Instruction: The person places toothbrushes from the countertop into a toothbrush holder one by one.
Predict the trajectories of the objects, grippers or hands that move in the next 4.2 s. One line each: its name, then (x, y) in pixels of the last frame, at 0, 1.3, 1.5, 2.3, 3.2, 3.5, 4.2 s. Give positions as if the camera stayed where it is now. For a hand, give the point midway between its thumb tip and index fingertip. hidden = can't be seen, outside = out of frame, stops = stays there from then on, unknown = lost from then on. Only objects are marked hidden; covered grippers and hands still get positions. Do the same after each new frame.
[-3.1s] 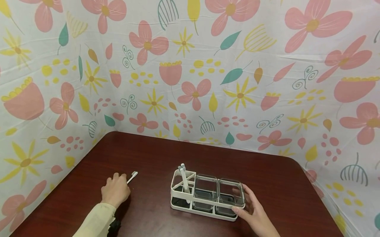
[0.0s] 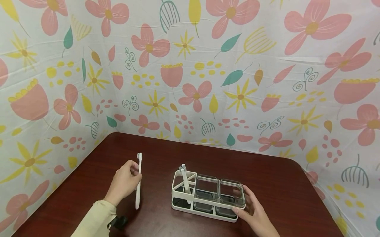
white toothbrush: (139, 181) (156, 175) (159, 174) (169, 169) (179, 174) (181, 176) (183, 180)
left hand: (146, 172) (159, 167) (160, 166) (171, 165) (184, 171) (186, 174) (190, 178)

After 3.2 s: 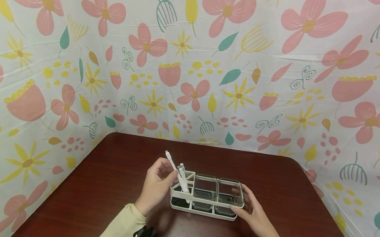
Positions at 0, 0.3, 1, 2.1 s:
white toothbrush: (178, 174) (179, 176) (182, 179) (184, 186)
left hand: (182, 170) (185, 173) (188, 178) (190, 186)

